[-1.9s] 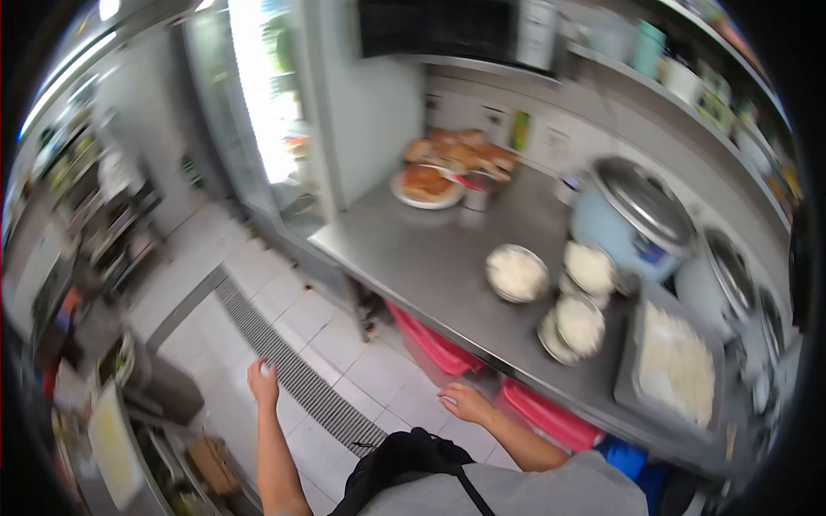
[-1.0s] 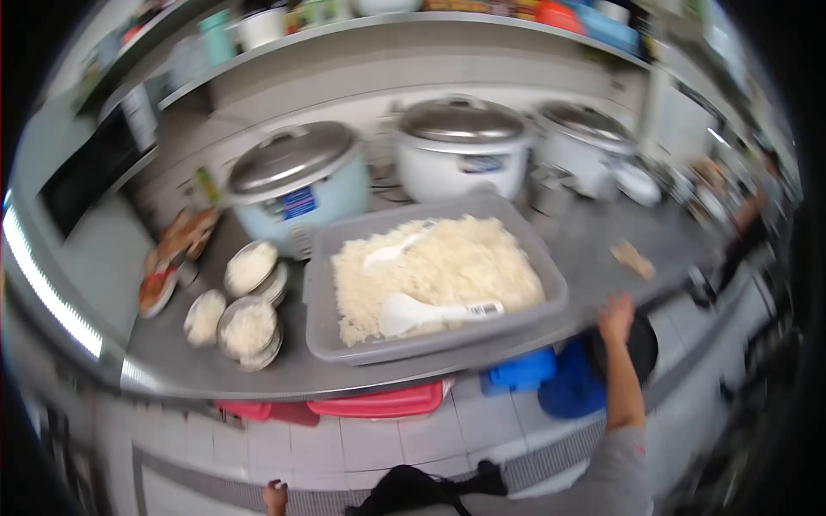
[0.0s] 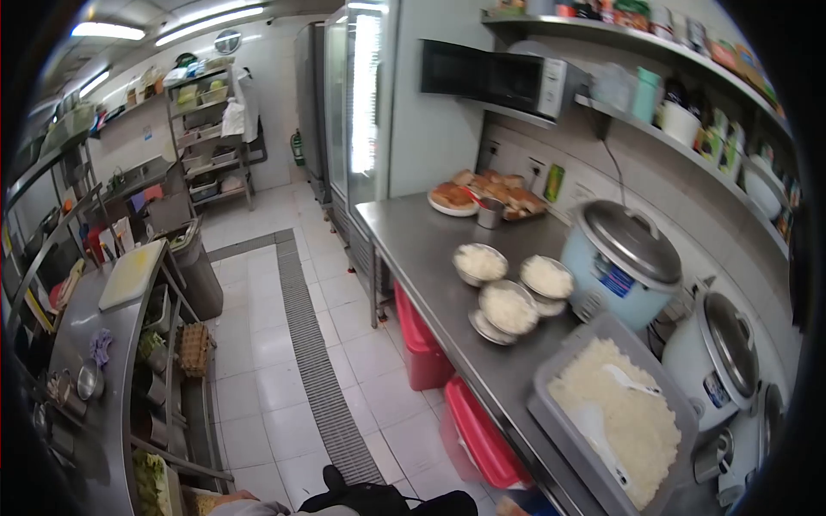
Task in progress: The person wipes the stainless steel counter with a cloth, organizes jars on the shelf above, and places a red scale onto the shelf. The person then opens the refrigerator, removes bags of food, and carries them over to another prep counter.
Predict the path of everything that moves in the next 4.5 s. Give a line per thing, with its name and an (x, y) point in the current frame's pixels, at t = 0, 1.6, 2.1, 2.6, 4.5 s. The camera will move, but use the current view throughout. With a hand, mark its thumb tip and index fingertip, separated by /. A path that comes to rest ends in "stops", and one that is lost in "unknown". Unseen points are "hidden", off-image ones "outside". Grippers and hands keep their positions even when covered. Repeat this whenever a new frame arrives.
glass refrigerator door: (363, 123) hidden hidden (386, 90) (323, 70)

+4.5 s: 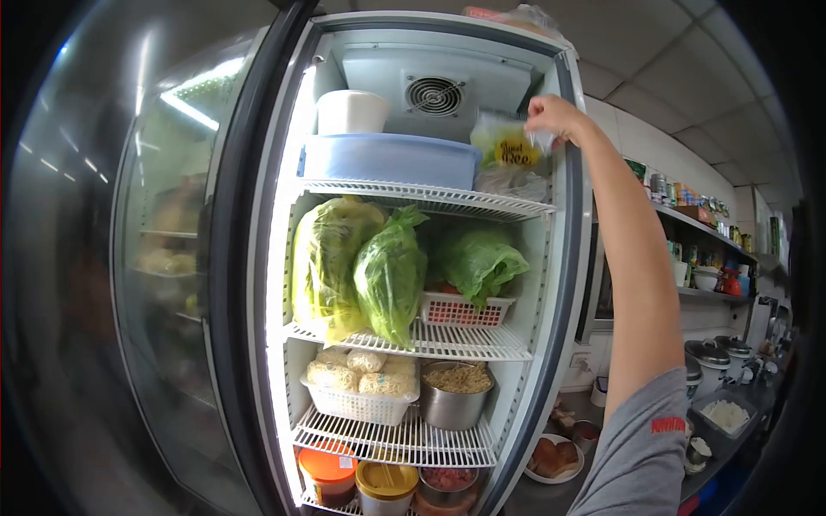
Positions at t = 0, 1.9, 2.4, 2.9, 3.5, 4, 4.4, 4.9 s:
metal food tray in a clear plastic bag: (511, 184) (511, 184) (511, 182) (511, 179) (531, 167) (530, 172) (536, 174) (555, 202)
plastic food bag with yellow label: (507, 142) hidden (486, 150) stops

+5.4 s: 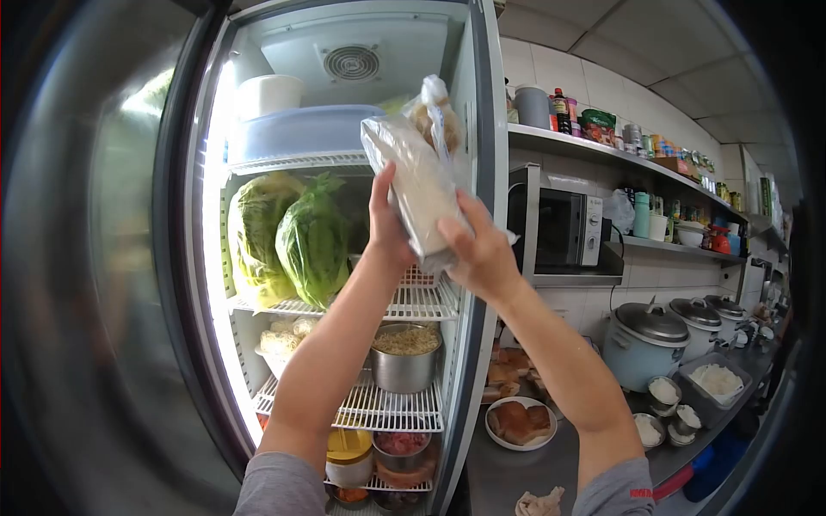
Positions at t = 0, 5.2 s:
metal food tray in a clear plastic bag: (416, 191) outside
left hand: (385, 167)/(433, 162) outside
right hand: (441, 248)/(442, 222) (172, 352)/(158, 338)

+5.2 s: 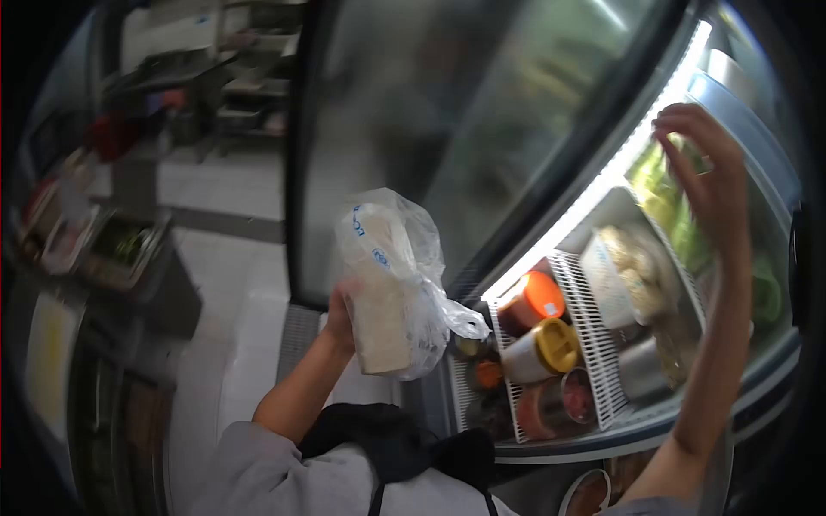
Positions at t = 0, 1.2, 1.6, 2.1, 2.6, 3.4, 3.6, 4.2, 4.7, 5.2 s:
glass refrigerator door: (445, 135) (341, 261) (317, 328) hidden hidden hidden hidden hidden hidden hidden
right hand: (664, 140)/(663, 124) (310, 338)/(308, 313) (365, 438)/(350, 406) (221, 479)/(221, 473) unknown

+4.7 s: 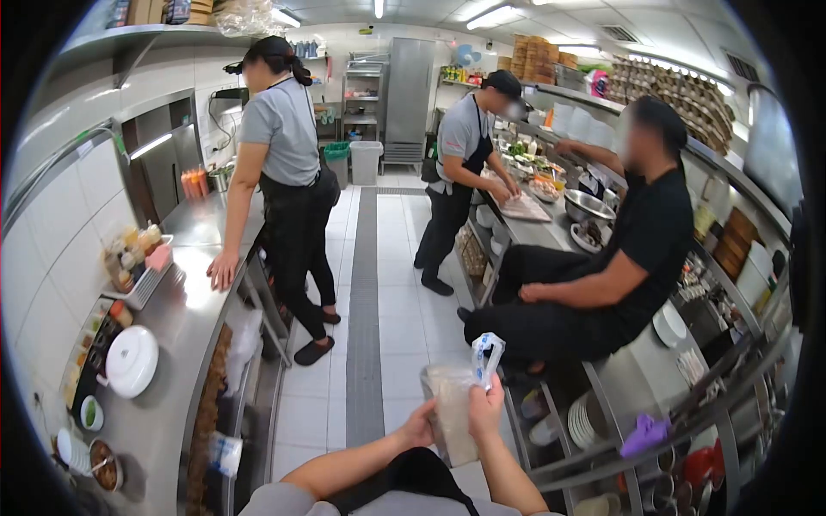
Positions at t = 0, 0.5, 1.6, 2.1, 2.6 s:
metal food tray in a clear plastic bag: (458, 406) (408, 228) (381, 140) (392, 135) (416, 125)
left hand: (435, 398)/(454, 401) (408, 235)/(402, 217) (379, 141)/(376, 142) (388, 135)/(389, 136) (418, 124)/(417, 126)
right hand: (473, 385)/(473, 373) (418, 220)/(416, 218) (384, 134)/(384, 134) (395, 128)/(396, 128) (418, 124)/(419, 124)

